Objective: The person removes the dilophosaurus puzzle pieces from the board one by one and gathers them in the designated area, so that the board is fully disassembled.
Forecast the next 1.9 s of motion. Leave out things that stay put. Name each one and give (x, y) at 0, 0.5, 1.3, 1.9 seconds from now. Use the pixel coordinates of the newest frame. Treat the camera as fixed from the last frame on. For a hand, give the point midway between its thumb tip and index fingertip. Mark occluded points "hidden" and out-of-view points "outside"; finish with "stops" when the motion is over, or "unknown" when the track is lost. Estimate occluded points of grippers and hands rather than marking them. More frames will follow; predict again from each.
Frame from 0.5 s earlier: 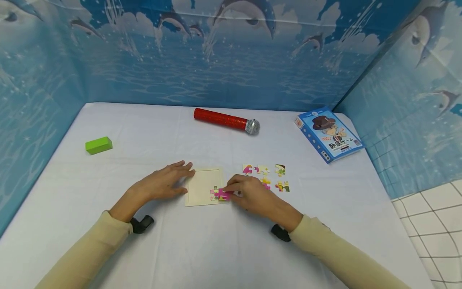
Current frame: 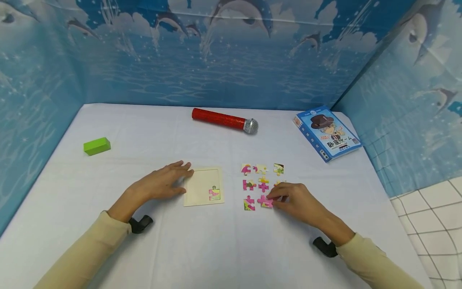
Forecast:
right hand: (275, 202) (277, 207) (222, 192) (220, 190)

